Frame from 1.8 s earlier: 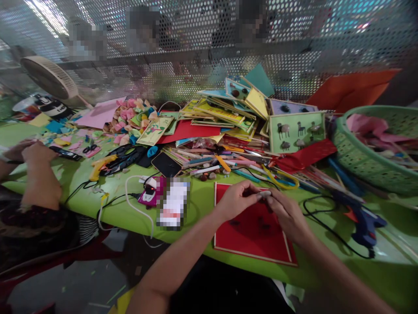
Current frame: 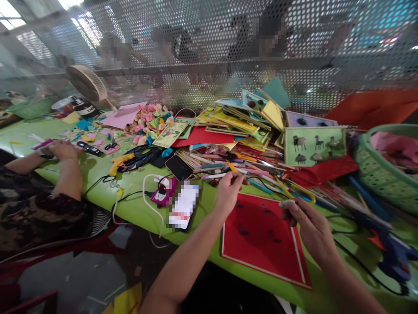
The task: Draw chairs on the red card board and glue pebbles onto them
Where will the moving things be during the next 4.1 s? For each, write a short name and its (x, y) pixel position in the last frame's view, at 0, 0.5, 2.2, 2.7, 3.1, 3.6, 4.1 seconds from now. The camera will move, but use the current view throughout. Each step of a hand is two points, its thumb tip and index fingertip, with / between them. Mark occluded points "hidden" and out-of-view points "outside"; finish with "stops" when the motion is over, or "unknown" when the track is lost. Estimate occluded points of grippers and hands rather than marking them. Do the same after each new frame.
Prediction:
grey pebble: (286, 205) (284, 204) (258, 184) (258, 184) (261, 186) (265, 193) (269, 196)
blue hot glue gun: (388, 249) (388, 249) (392, 242) (406, 249) outside outside (341, 237)
left hand: (245, 175)/(243, 180) (248, 183)/(249, 169) (264, 189)/(261, 182) (265, 189)/(262, 181) (267, 191)/(264, 183) (274, 198)/(271, 188) (277, 205)/(274, 191)
right hand: (287, 203)/(281, 212) (287, 203)/(281, 211) (381, 243)/(414, 252) (400, 258)/outside outside outside/(396, 263) (323, 240)/(317, 239)

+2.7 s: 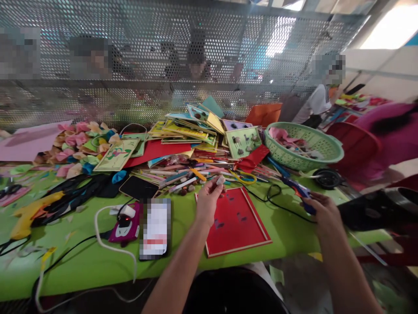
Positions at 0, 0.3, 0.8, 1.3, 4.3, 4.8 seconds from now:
grey pebble: (221, 181) (223, 181) (227, 185) (231, 187) stops
blue hot glue gun: (300, 191) (320, 190) (311, 196) (275, 196) (271, 197) (271, 196)
left hand: (226, 182)/(223, 177) (228, 183)/(224, 178) (234, 187)/(230, 180) (238, 191)/(233, 182) stops
right hand: (301, 198)/(312, 194) (319, 203)/(325, 196) (312, 199)/(299, 200) (268, 204)/(266, 206) (264, 206)/(264, 215) (264, 206)/(264, 214)

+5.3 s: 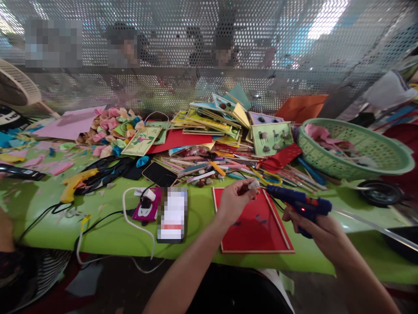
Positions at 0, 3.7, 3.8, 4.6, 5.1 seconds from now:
grey pebble: (253, 185) (256, 186) (256, 186) (261, 193) (263, 193)
blue hot glue gun: (302, 203) (344, 222) stops
left hand: (263, 189)/(257, 182) (264, 191)/(258, 182) (265, 192)/(258, 182) (271, 197)/(260, 181) (266, 195)/(254, 187)
right hand: (289, 212)/(287, 219) (353, 227)/(372, 249) (350, 222)/(363, 234) (267, 194)/(263, 189) (266, 190)/(265, 191)

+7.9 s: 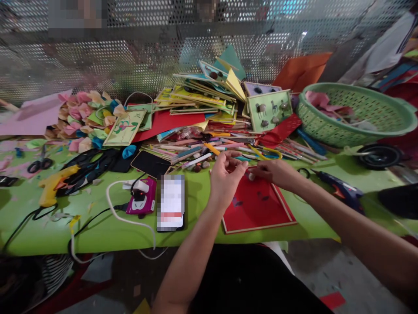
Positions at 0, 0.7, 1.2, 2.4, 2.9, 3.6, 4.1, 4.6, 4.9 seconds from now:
left hand: (249, 161)/(239, 157) (245, 159)/(235, 156) (245, 168)/(245, 167) (257, 179)/(256, 176) (254, 177)/(256, 171) (249, 178)/(247, 173) (241, 168)/(242, 168) (222, 160)/(223, 158) (222, 163)/(225, 163)
right hand: (250, 170)/(257, 178) (252, 178)/(251, 179) (260, 177)/(251, 178) unknown

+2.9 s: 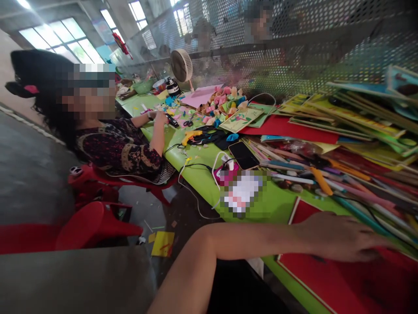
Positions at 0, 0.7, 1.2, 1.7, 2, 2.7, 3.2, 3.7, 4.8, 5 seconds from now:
red framed card board: (353, 270) (353, 270) (353, 270) (339, 259) (339, 260) (350, 279) stops
left hand: (374, 251)/(388, 251) (362, 244)/(363, 238) (355, 221)/(358, 224) (328, 192)/(332, 192) (325, 196)/(328, 199) (308, 179)/(310, 179) (294, 177)/(301, 176) (288, 168)/(291, 167) (326, 163)/(322, 160) (401, 197)/(373, 190)

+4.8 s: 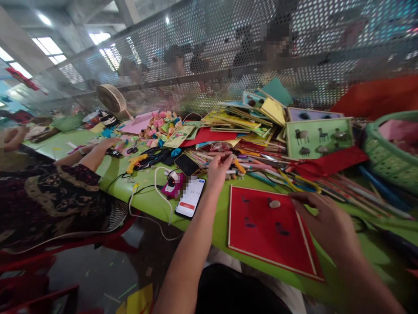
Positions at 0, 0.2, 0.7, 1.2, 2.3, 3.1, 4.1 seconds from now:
grey pebble: hidden (256, 164) (287, 168) (280, 172) (280, 173) (279, 176) (277, 177)
left hand: (233, 155)/(232, 153) (258, 163)/(255, 163) (288, 168)/(284, 168) (281, 172)/(279, 170) (281, 176)/(276, 176) (281, 176)/(276, 177) (271, 180)/(274, 179)
right hand: (295, 202)/(290, 199) (287, 190)/(284, 181) (283, 174)/(283, 165) (279, 177)/(276, 166) (276, 179)/(279, 171) (274, 181)/(277, 174) (277, 181)/(277, 176)

